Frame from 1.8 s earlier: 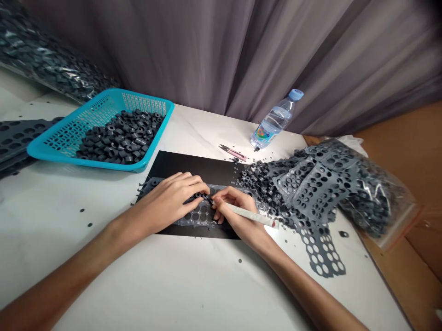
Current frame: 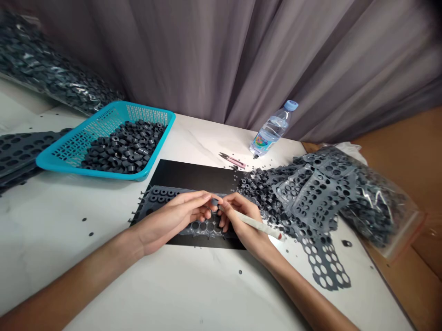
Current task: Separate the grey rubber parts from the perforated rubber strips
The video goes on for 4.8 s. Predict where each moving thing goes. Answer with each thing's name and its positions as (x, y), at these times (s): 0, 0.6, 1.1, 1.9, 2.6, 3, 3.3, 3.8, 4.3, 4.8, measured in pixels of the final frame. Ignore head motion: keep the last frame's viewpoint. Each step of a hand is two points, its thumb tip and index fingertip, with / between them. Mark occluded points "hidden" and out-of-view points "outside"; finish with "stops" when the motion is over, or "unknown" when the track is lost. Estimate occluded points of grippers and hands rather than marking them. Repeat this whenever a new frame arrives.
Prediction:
white pen-shaped craft knife: (251, 222) (252, 222) (246, 215) (243, 217) (248, 220) (240, 225) (239, 225) (242, 227) (238, 218) (237, 220)
small grey rubber ring: hidden (203, 202) (203, 202) (204, 205) (121, 149) hidden hidden hidden hidden hidden
left hand: (211, 195)/(221, 200) (130, 137)/(138, 139) (197, 201)/(200, 202) (203, 205)/(206, 204) (133, 148)/(130, 139) (197, 210)/(202, 211) (197, 210)/(202, 211) (137, 139)/(136, 135) (172, 171)/(176, 164) (200, 202)/(202, 206)
right hand: (222, 201)/(221, 208) (219, 209)/(222, 215) (215, 203)/(217, 205) (213, 207)/(214, 210) (218, 205)/(217, 206) (209, 213)/(209, 216) (208, 214)/(209, 218) (210, 215)/(210, 217) (208, 208)/(209, 207) (208, 209)/(208, 210)

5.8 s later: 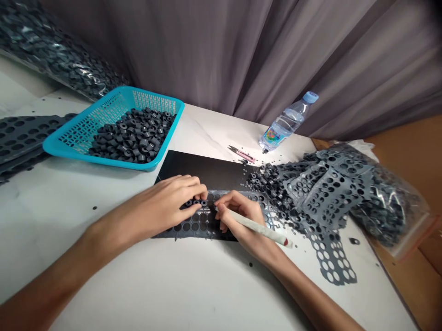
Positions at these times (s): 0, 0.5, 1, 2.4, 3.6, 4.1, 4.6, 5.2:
white pen-shaped craft knife: (253, 225) (247, 221) (246, 221) (248, 221) (256, 221) (264, 233) (268, 239) (269, 241)
grey perforated rubber strip: (209, 215) (207, 216) (207, 216) (207, 215) (215, 217) stops
small grey rubber ring: (204, 202) (204, 204) (205, 204) (185, 150) (215, 190) (223, 195) (226, 197) (229, 200)
left hand: (202, 199)/(204, 201) (203, 205)/(203, 206) (205, 205)/(205, 206) (187, 155)/(187, 157) (213, 187)/(219, 187) (222, 188)/(226, 191) (225, 195)/(230, 193) (230, 204)/(236, 194)
right hand: (219, 206)/(219, 210) (215, 207)/(215, 211) (214, 208)/(214, 213) (216, 207)/(216, 210) (225, 196)/(223, 201) (235, 196)/(227, 194) (239, 202)/(233, 194) (237, 206)/(237, 194)

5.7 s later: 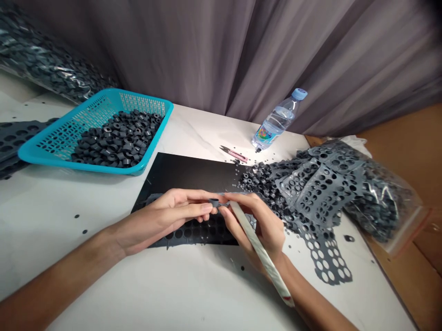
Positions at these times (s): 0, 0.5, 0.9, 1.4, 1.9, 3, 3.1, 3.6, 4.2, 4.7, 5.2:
white pen-shaped craft knife: (258, 247) (259, 249) (260, 250) (261, 250) (263, 253) (269, 255) (268, 255) (269, 255) (246, 219) (238, 218) (236, 220)
small grey rubber ring: (215, 203) (217, 204) (217, 205) (217, 206) (215, 207) (215, 211) (214, 211) (192, 181) hidden hidden hidden
left hand: (215, 206)/(223, 196) (215, 206)/(221, 201) (217, 207)/(222, 199) (215, 208)/(224, 200) (223, 212)/(234, 207) (216, 216)/(235, 206) (217, 215)/(234, 206) (192, 181)/(197, 174) (128, 133)/(127, 119) (189, 197)/(199, 203) (196, 195)/(202, 201)
right hand: (226, 211)/(225, 197) (225, 211)/(223, 199) (224, 212)/(224, 199) (226, 212)/(224, 197) (224, 212)/(226, 197) (230, 211)/(230, 197) (230, 212)/(230, 197) (235, 208)/(228, 197) (214, 205)/(214, 206) (207, 205)/(206, 206) (207, 206)/(208, 211)

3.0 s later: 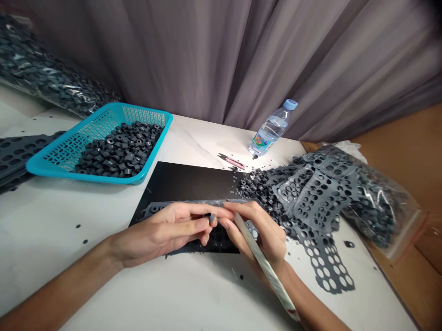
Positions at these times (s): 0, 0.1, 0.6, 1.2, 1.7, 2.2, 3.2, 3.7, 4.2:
white pen-shaped craft knife: (263, 261) (262, 261) (264, 261) (244, 226) (236, 225) (234, 227) (236, 225) (233, 229) (233, 229)
small grey rubber ring: (211, 218) (211, 218) (190, 190) hidden hidden hidden hidden hidden hidden
left hand: (212, 223)/(230, 213) (213, 223)/(230, 213) (190, 190)/(195, 182) (130, 146)/(130, 132) (187, 205)/(197, 211) (194, 203)/(200, 209) (187, 215)/(188, 212) (188, 217)/(190, 215) (189, 217)/(189, 218)
right hand: (227, 219)/(226, 204) (226, 219)/(226, 204) (232, 215)/(224, 204) (212, 212)/(212, 213) (205, 213)/(204, 214) (206, 214)/(206, 218) (205, 218)/(204, 217) (201, 220)/(201, 221) (200, 218)/(200, 222)

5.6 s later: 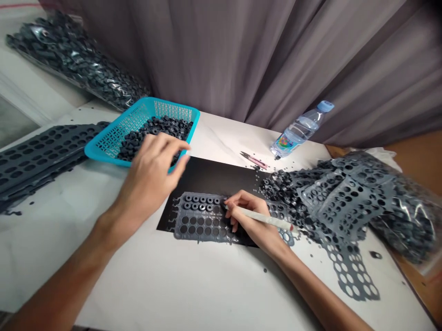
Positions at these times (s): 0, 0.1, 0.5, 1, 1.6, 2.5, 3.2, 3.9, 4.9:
white pen-shaped craft knife: (260, 217) (259, 217) (259, 218) (259, 219) (262, 219) (252, 228) (263, 227) (268, 241) (258, 217)
grey perforated rubber strip: (231, 220) (230, 220) (232, 221) (231, 221) (231, 220) (232, 220) (236, 221) stops
small grey rubber ring: hidden hidden hidden hidden (210, 208) (212, 208) (210, 174) (233, 199) hidden
left hand: (189, 158)/(192, 156) (208, 178)/(210, 179) (217, 203)/(220, 202) (218, 202)/(220, 206) (159, 138)/(157, 135) (214, 210)/(213, 211) (212, 175)/(214, 165) (231, 196)/(231, 195) (218, 199)/(221, 204)
right hand: (228, 207)/(228, 207) (228, 208)/(227, 207) (228, 207)/(227, 208) (227, 208)/(227, 209) (233, 209)/(232, 208) (223, 213)/(222, 218) (231, 212)/(230, 213) (247, 202)/(240, 199) (229, 210)/(230, 209)

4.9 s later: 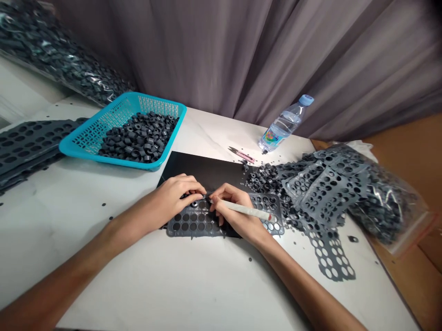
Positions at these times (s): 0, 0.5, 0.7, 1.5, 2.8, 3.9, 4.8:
white pen-shaped craft knife: (242, 209) (242, 211) (239, 214) (255, 209) (250, 219) (237, 223) (238, 220)
small grey rubber ring: (207, 196) (207, 196) (207, 193) (209, 185) hidden hidden hidden
left hand: (204, 192)/(207, 198) (205, 198)/(208, 199) (203, 181)/(204, 188) (209, 179)/(215, 181) (181, 163)/(180, 163) (202, 204)/(199, 208) (198, 204)/(198, 205)
right hand: (215, 203)/(215, 202) (213, 201)/(213, 203) (213, 203)/(214, 206) (228, 186)/(227, 192) (219, 200)/(219, 204) (209, 208)/(209, 215) (210, 206)/(208, 211)

